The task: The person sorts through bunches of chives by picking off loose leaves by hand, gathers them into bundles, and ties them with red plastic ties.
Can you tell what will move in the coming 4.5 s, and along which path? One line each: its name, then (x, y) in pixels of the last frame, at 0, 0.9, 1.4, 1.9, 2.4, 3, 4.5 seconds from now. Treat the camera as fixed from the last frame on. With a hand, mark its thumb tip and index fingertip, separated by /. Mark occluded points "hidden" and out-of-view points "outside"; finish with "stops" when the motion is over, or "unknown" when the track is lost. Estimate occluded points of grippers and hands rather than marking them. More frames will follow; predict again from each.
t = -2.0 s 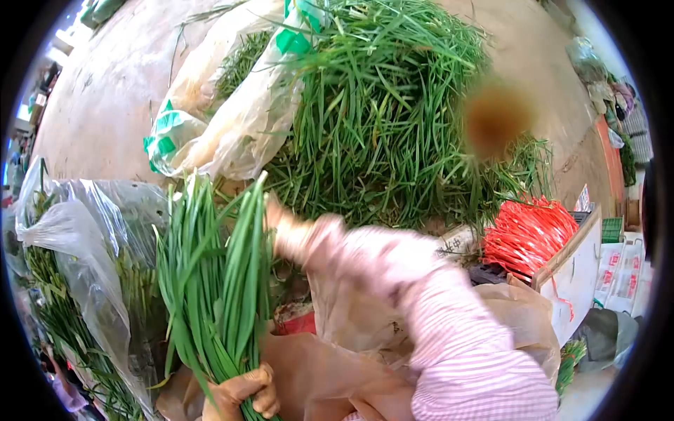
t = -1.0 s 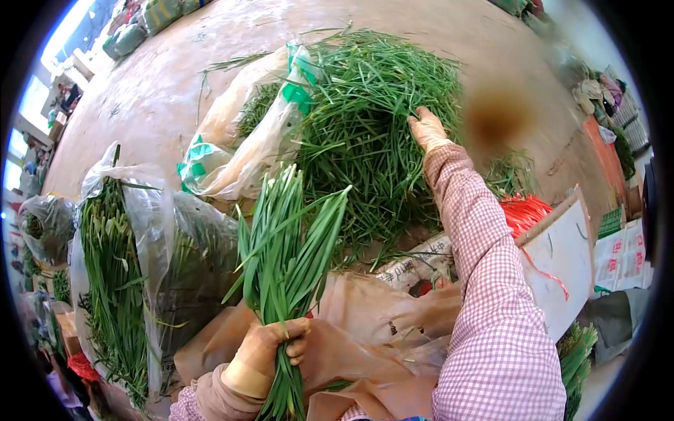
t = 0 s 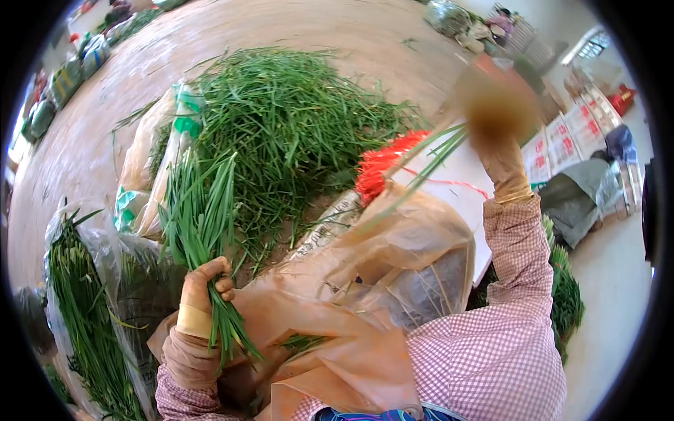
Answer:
bunch of green chives: (200, 226) (210, 293) (196, 352) (201, 354) (228, 356) (235, 356) (231, 362)
left hand: (218, 260)/(221, 264) (230, 378)/(219, 366) (235, 412)/(219, 382) (233, 418)/(226, 389) outside/(217, 392) (240, 412)/(217, 394) (257, 420)/(241, 395)
right hand: (493, 112)/(483, 109) (429, 140)/(430, 130) (229, 345)/(220, 332) (237, 285)/(212, 260) (194, 277)/(197, 291) (241, 294)/(241, 279) (236, 327)/(227, 320)

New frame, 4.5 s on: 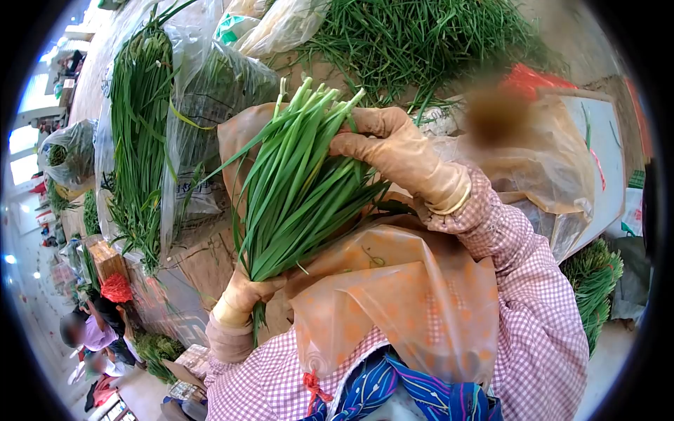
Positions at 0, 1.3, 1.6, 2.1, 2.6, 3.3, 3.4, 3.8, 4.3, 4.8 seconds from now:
bunch of green chives: (298, 192) (299, 193) (300, 190) (292, 194) (311, 198) (323, 216) (327, 218) (316, 234) (321, 238) (324, 231)
left hand: (286, 280)/(284, 242) (289, 282)/(285, 243) (289, 284)/(287, 243) (286, 288)/(289, 246) (290, 281)/(286, 246) (282, 282)/(266, 237) (279, 284)/(266, 235) (279, 287)/(261, 230) (267, 276)/(268, 225) (262, 270)/(267, 221)
right hand: (335, 141)/(325, 132) (340, 109)/(336, 110) (341, 141)/(341, 87) (340, 155)/(317, 135) (375, 117)/(369, 107) (403, 57)/(394, 70) (420, 49)/(417, 40) (345, 169)/(322, 150) (326, 179)/(314, 162) (396, 46)/(388, 60)

